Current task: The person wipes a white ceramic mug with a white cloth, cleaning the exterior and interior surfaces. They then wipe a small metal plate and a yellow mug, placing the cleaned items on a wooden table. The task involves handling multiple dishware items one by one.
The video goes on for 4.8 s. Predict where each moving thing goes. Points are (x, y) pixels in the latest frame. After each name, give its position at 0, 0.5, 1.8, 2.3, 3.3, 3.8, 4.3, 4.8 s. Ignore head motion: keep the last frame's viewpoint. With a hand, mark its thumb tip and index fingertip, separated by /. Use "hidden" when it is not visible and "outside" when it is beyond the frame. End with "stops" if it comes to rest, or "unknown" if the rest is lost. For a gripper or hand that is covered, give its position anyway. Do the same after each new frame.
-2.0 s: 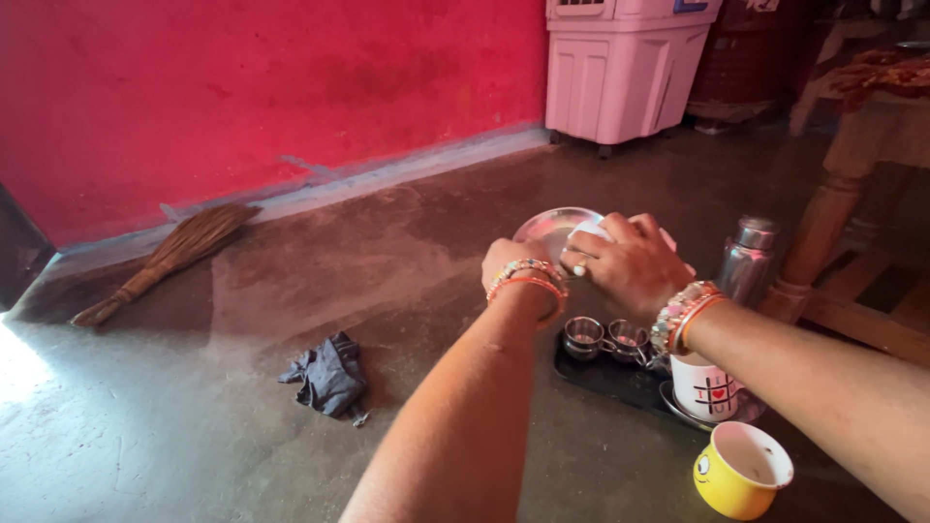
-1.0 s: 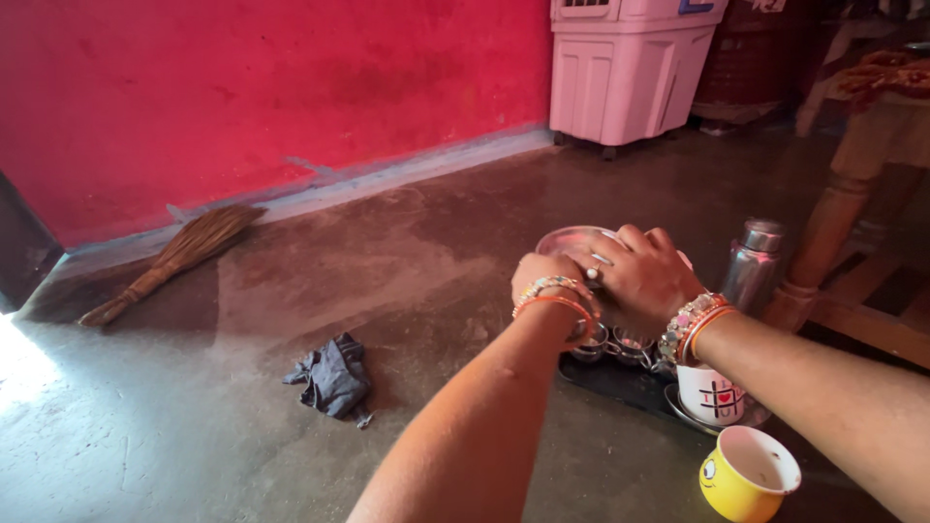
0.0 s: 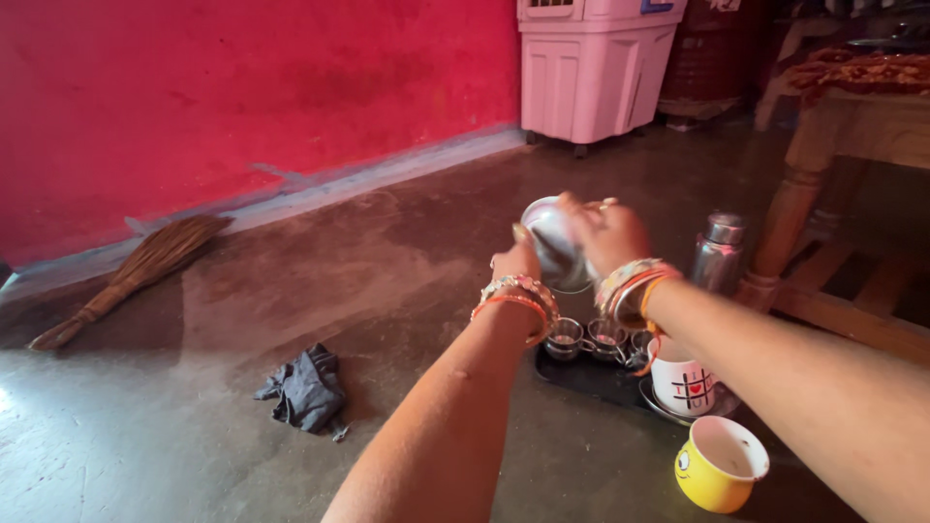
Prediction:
small steel plate: (558, 244) (563, 230) (558, 198) (587, 232) (519, 249) (522, 252) (520, 245) (549, 280)
white cloth: (593, 211) (576, 213) (575, 176) (566, 214) (552, 277) (554, 278) (550, 276) (551, 247)
left hand: (514, 219)/(514, 256) (566, 226)/(568, 225) (558, 203)/(563, 196) (534, 212)/(541, 214) (488, 221)/(491, 240) (492, 228)/(496, 242) (496, 223)/(490, 237) (518, 233)/(520, 254)
right hand: (572, 206)/(578, 229) (579, 215)/(588, 207) (577, 194)/(580, 167) (641, 183)/(635, 217) (574, 274)/(552, 263) (568, 273)/(548, 269) (551, 276)/(544, 265) (567, 279)/(549, 260)

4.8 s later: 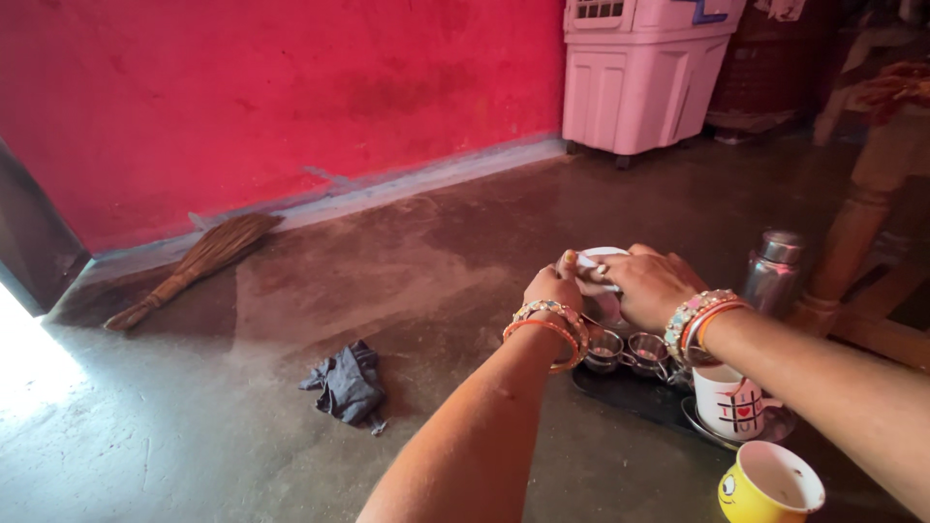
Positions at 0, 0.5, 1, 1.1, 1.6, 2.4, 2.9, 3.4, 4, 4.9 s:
small steel plate: (597, 295) (576, 282) (569, 268) (566, 265) (565, 262) (568, 268) (579, 254) (583, 260) (569, 252) (576, 269)
white cloth: (600, 261) (614, 277) (601, 282) (593, 277) (625, 261) (627, 266) (614, 210) (605, 214) (602, 214) (580, 243)
left hand: (569, 246)/(568, 267) (558, 248)/(550, 271) (558, 249)/(542, 257) (552, 249)/(543, 257) (538, 240)/(543, 251) (555, 264)/(547, 274) (566, 257)/(574, 253) (569, 263)/(576, 256) (561, 259)/(567, 255) (575, 282)/(578, 265)
right hand: (616, 295)/(597, 275) (647, 328)/(617, 311) (611, 338)/(583, 300) (601, 336)/(583, 293) (595, 305)/(593, 282) (596, 271)/(626, 264) (603, 222)/(597, 195) (597, 220)/(595, 203) (589, 231)/(578, 202) (575, 263)/(561, 235)

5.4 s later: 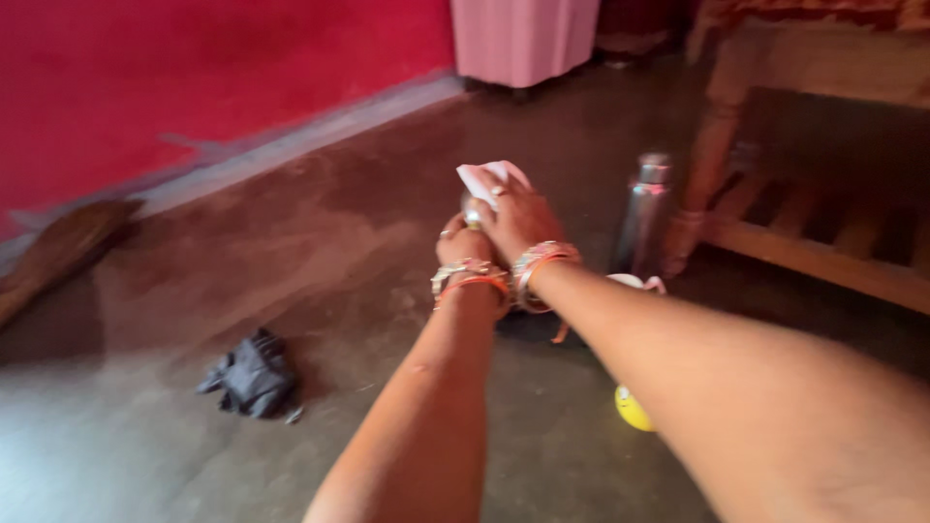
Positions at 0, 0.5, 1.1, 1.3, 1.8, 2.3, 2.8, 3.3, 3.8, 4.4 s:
small steel plate: (477, 208) (481, 205) (450, 262) (453, 270) (473, 266) (494, 270) (511, 241) (532, 207) (783, 1) outside
white cloth: (488, 179) (510, 192) (459, 242) (466, 245) (488, 248) (517, 255) (496, 254) (596, 256) (805, 81) outside
left hand: (474, 216)/(480, 205) (466, 225)/(471, 212) (464, 282)/(457, 269) (466, 297)/(458, 278) (482, 286)/(475, 275) (494, 295)/(488, 284) (499, 298)/(499, 278) (490, 235)/(494, 221) (764, 69)/(713, 46) outside
right hand: (480, 203)/(472, 170) (498, 214)/(500, 177) (455, 265)/(452, 233) (459, 267)/(457, 234) (485, 266)/(485, 235) (510, 275)/(508, 244) (492, 275)/(488, 246) (582, 196)/(565, 193) (823, 22)/(801, 47) outside

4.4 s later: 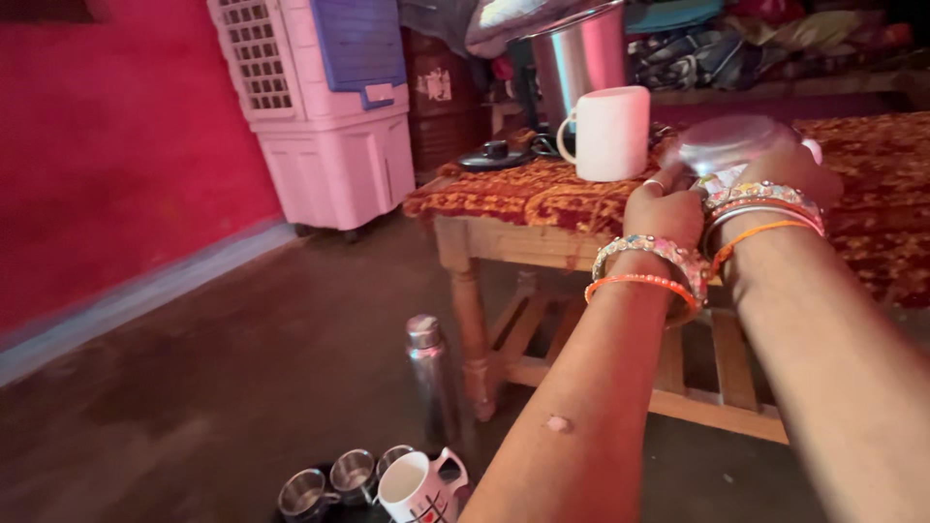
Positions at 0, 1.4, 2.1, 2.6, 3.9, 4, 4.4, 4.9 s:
small steel plate: (734, 144) (709, 170) hidden hidden hidden hidden hidden hidden
white cloth: (727, 180) (515, 221) (307, 390) (318, 452) outside outside outside (190, 514)
left hand: (704, 185)/(689, 162) (493, 262)/(502, 242) (301, 422)/(311, 411) (338, 484)/(342, 476) outside outside outside outside
right hand: (691, 103)/(692, 118) (498, 247)/(523, 231) (291, 407)/(325, 393) (311, 471)/(333, 443) outside outside outside outside/(201, 518)

